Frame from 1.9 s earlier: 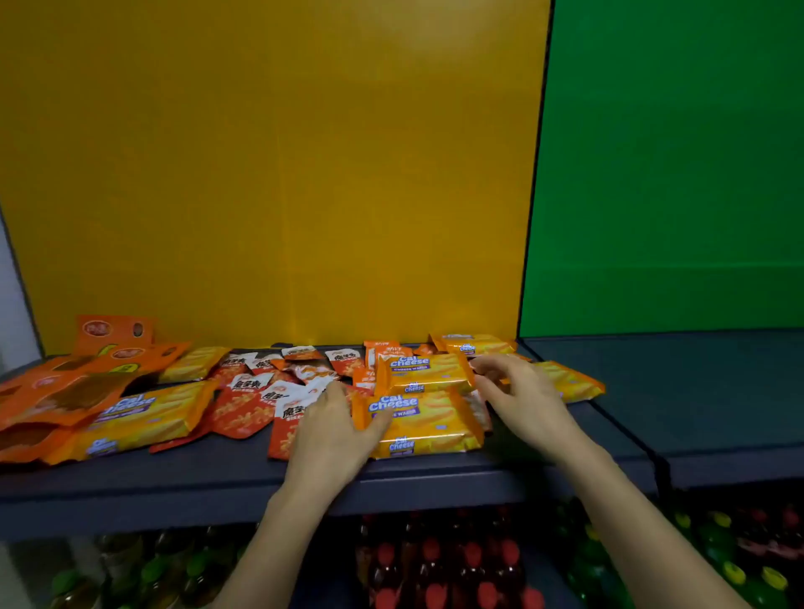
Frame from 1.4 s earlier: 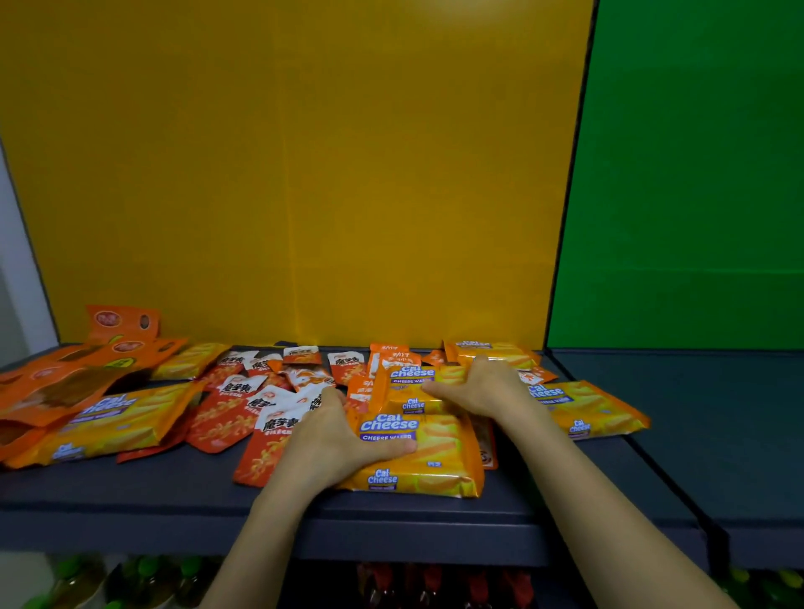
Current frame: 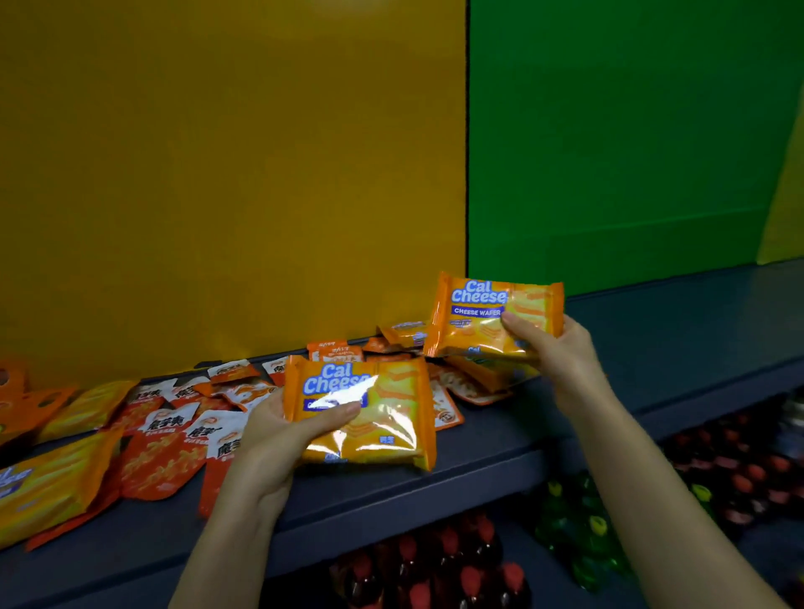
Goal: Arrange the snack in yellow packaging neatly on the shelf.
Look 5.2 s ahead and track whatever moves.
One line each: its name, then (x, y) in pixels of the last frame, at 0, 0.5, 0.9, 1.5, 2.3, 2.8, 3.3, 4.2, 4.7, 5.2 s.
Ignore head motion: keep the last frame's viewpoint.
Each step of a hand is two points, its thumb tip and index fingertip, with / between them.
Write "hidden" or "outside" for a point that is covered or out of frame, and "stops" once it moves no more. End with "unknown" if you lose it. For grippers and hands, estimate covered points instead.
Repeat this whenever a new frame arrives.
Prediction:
yellow Cal Cheese wafer pack: (361, 412) (504, 359) (611, 328) (587, 304) (543, 309) stops
yellow Cal Cheese wafer pack: (495, 319) (699, 354) (798, 331) (709, 306) (598, 333) (589, 338) (601, 333) stops
yellow Cal Cheese wafer pack: (406, 334) (406, 334) (406, 334) (406, 334) (406, 334) (406, 334) (406, 334) (424, 332) (425, 336) (438, 335)
yellow Cal Cheese wafer pack: (492, 369) (492, 369) (492, 369) (492, 369) (492, 369) (492, 369) (492, 369) (503, 357) (504, 355) (503, 350)
left hand: (370, 424)/(341, 384) (494, 345)/(481, 332) (601, 317)/(588, 305) (577, 297)/(577, 297) (535, 307)/(504, 309) (521, 301)/(504, 305) (469, 316)/(463, 324) (416, 314)/(392, 325) (434, 325)/(381, 329) (420, 333)/(413, 336)
right hand: (499, 316)/(512, 310) (709, 353)/(706, 344) (803, 326)/(788, 320) (712, 301)/(700, 296) (604, 320)/(608, 321) (595, 320)/(603, 318) (571, 316)/(559, 309) (489, 356)/(504, 310) (494, 349)/(502, 300) (494, 347)/(503, 300)

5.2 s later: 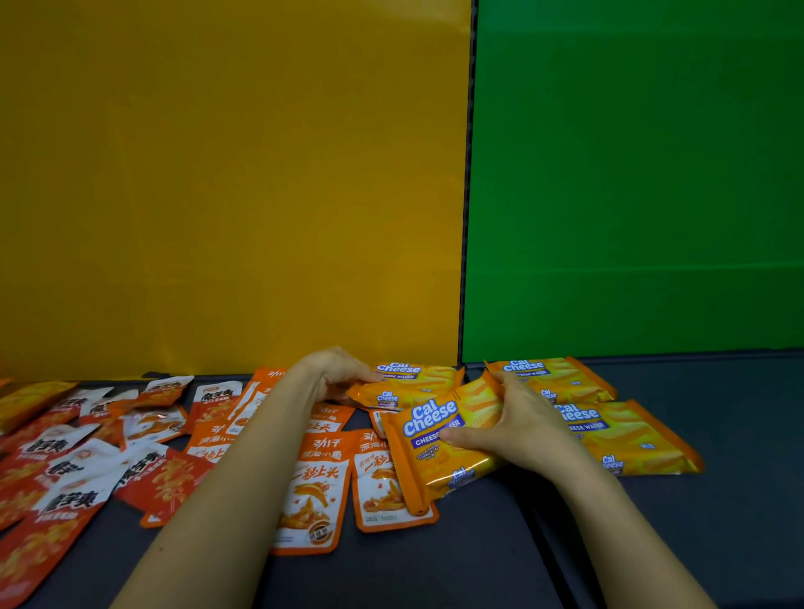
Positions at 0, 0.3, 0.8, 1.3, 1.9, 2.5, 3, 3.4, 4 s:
yellow Cal Cheese wafer pack: (408, 385) (417, 382) (406, 351) (522, 403) (605, 494) (548, 525) stops
yellow Cal Cheese wafer pack: (448, 439) (446, 438) (463, 428) (780, 390) outside (724, 373) (681, 369) (703, 373) outside
left hand: (379, 381)/(371, 383) (378, 373)/(379, 376) (363, 357)/(377, 355) (497, 411)/(518, 401) (618, 515)/(615, 497) (606, 386)/(587, 386) (597, 362)/(578, 360) (582, 370)/(561, 366) (257, 564)/(242, 553)
right hand: (436, 431)/(483, 360) (438, 429)/(485, 363) (467, 409)/(482, 388) (783, 371)/(752, 357) outside/(786, 392) (729, 360)/(728, 361) (685, 355)/(687, 363) (705, 339)/(711, 330) (466, 492)/(438, 454)

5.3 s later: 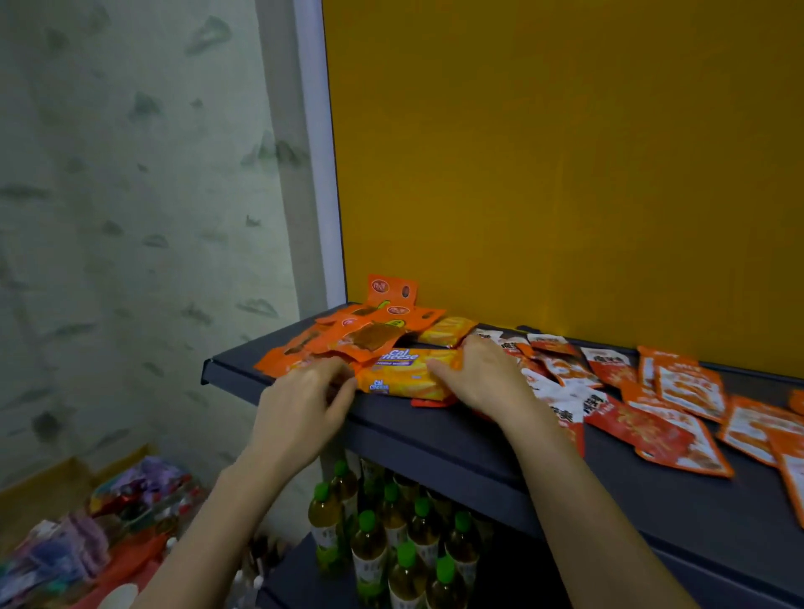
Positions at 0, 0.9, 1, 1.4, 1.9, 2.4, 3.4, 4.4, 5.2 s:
yellow Cal Cheese wafer pack: (445, 330) (428, 325) (429, 324) (436, 326) (437, 329) (435, 319) (725, 434) hidden hidden
yellow Cal Cheese wafer pack: (408, 373) (385, 354) (387, 353) (405, 333) (419, 328) (436, 336) outside hidden hidden
left hand: (356, 372)/(357, 376) (408, 319)/(411, 322) (409, 315)/(409, 317) (439, 320)/(416, 315) (440, 330)/(433, 309) (434, 310)/(426, 294) (715, 378)/(713, 395) unknown
right hand: (427, 355)/(461, 345) (409, 359)/(459, 354) (411, 358)/(463, 353) (440, 354)/(448, 340) (450, 347)/(467, 334) (464, 350)/(480, 335) unknown

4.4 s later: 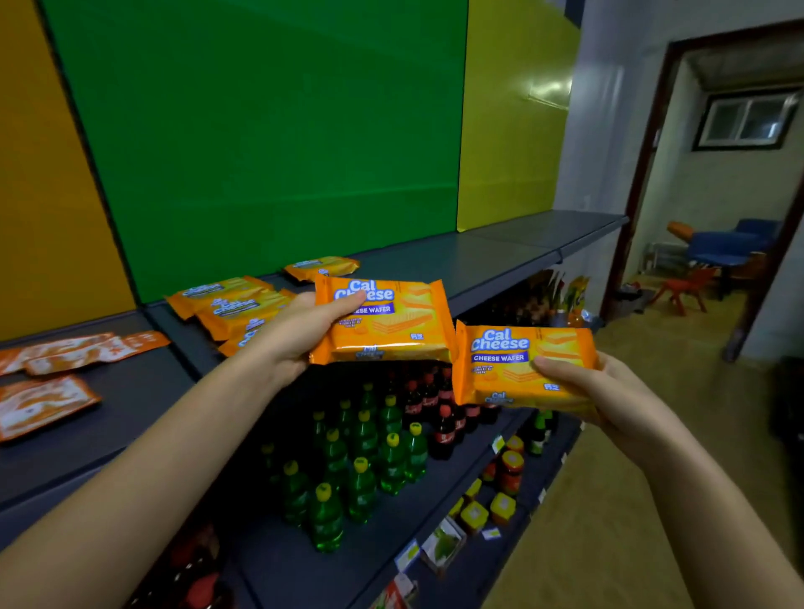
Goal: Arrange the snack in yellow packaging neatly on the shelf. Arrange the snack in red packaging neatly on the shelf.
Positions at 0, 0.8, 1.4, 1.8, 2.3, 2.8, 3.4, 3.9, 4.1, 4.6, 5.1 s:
yellow Cal Cheese wafer pack: (382, 321) (375, 255) (365, 275) (352, 277) stops
yellow Cal Cheese wafer pack: (524, 367) (468, 256) (440, 262) (415, 276) (385, 291) (391, 297) (399, 293) stops
left hand: (368, 294)/(372, 301) (359, 249)/(359, 250) (354, 267)/(338, 273) (338, 273)/(308, 278) (323, 258)/(303, 258) (314, 275)/(292, 274) (277, 345)/(252, 375) outside unknown
right hand: (533, 358)/(531, 349) (471, 251)/(464, 249) (443, 257)/(435, 253) (418, 272)/(408, 267) (393, 282)/(392, 276) (395, 286)/(398, 289) (358, 293)/(336, 284) (141, 547)/(83, 545) outside outside outside

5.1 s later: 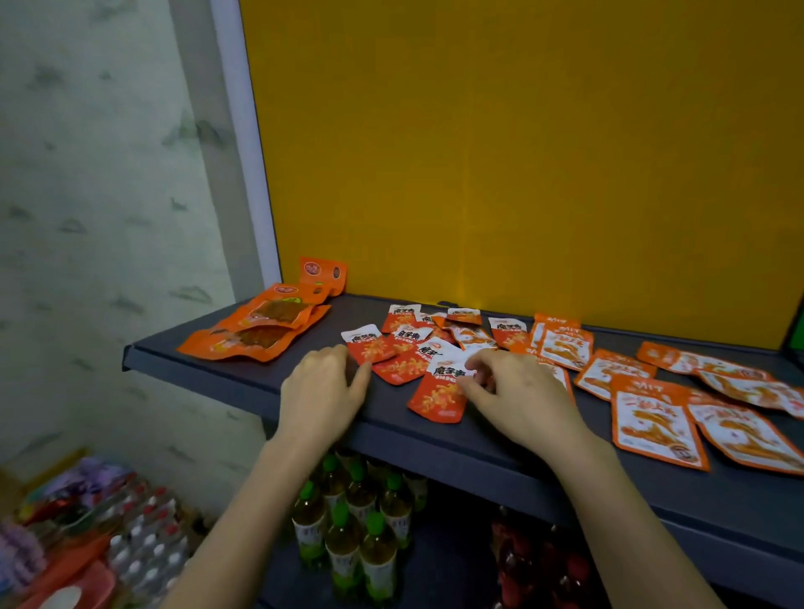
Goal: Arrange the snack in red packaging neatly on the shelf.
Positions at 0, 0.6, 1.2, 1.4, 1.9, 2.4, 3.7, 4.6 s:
bunch of red and white snack packets: (389, 354) (386, 351) (410, 353) (414, 356) (391, 322) (432, 370) (521, 338) hidden
red and white snack packet: (443, 388) (443, 385) (510, 326) (508, 343) (498, 383) (494, 390) (783, 529) hidden
red and white snack packet: (507, 376) (507, 376) (507, 376) (507, 376) (475, 370) (474, 378) (757, 457) hidden
left hand: (370, 354)/(349, 361) (390, 342)/(348, 313) (412, 336)/(401, 336) (413, 341)/(388, 313) (405, 314)/(403, 311) (440, 364)/(422, 341) (529, 312)/(542, 292) unknown
right hand: (454, 369)/(462, 358) (410, 373)/(466, 350) (487, 324)/(507, 317) (483, 340)/(509, 328) (487, 360)/(496, 364) (465, 369)/(496, 363) (749, 475)/(755, 443) unknown

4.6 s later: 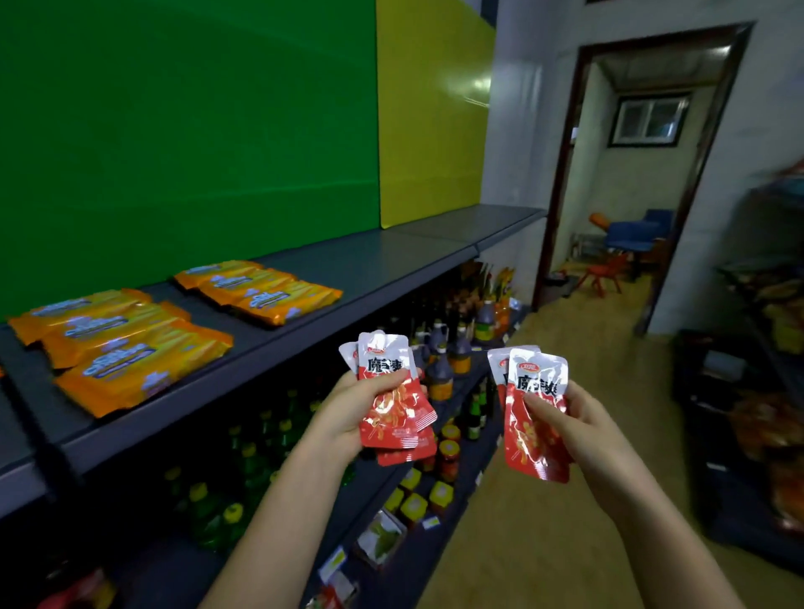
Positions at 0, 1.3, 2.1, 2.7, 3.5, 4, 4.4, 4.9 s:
bunch of red and white snack packets: (389, 398) (384, 258) (256, 217) (245, 227) (276, 228) (271, 234) (279, 238) (310, 244)
red and white snack packet: (536, 414) (425, 239) (337, 217) (313, 244) (343, 221) stops
red and white snack packet: (509, 383) (437, 220) (333, 195) (315, 203) (338, 205) (354, 236) (345, 245) (366, 234)
left hand: (409, 374)/(414, 367) (396, 242)/(386, 240) (270, 208)/(264, 205) (262, 218)/(253, 220) (291, 219)/(283, 218) (286, 223)/(280, 223) (296, 226)/(286, 228) (323, 233)/(319, 233)
right hand: (522, 396)/(515, 384) (400, 244)/(392, 238) (312, 223)/(308, 223) (300, 247)/(306, 247) (304, 206)/(301, 230) (327, 245)/(335, 254) (317, 254)/(335, 255) (324, 220)/(326, 240)

